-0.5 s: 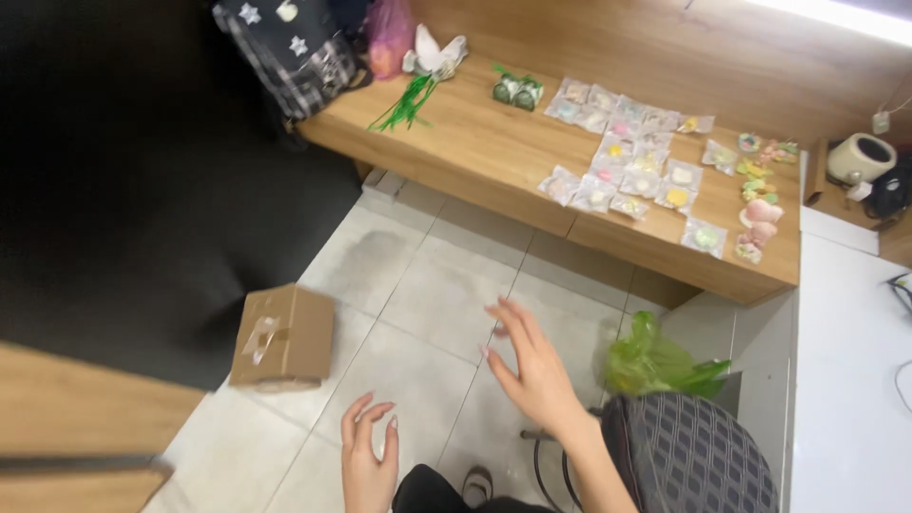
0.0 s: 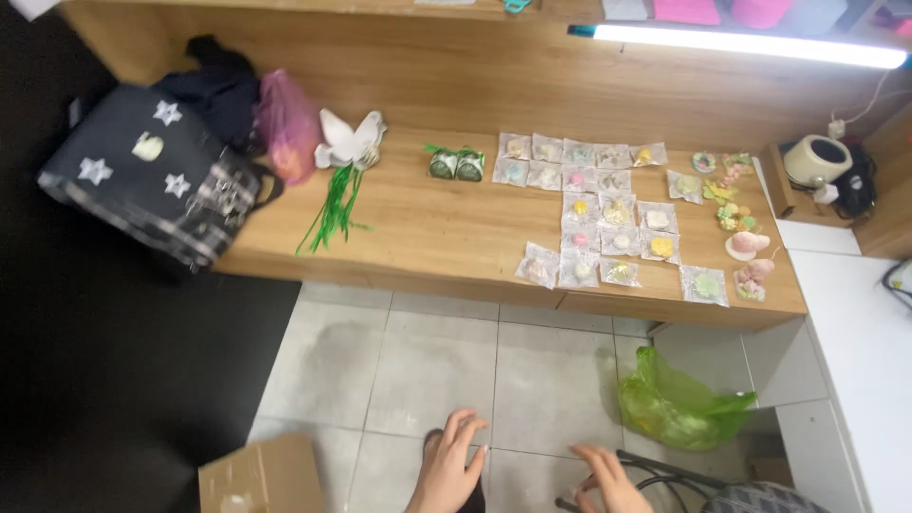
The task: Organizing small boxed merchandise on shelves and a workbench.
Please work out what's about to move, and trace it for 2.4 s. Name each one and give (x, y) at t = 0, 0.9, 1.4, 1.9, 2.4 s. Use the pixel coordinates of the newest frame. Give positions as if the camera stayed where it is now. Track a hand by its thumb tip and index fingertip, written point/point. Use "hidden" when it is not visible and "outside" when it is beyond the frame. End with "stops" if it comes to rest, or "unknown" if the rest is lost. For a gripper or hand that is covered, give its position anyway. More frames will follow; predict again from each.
small green gift box with ribbon: (469, 165) (469, 165) (469, 165) (469, 165) (496, 117)
left hand: (482, 449)/(484, 424) (436, 230)/(434, 207) (447, 158)/(444, 121) (469, 187)/(475, 159) (492, 134)/(483, 112)
right hand: (572, 483)/(568, 437) (455, 183)/(453, 160) (463, 182)/(467, 169) (468, 179)/(478, 169) (480, 168)/(491, 158)

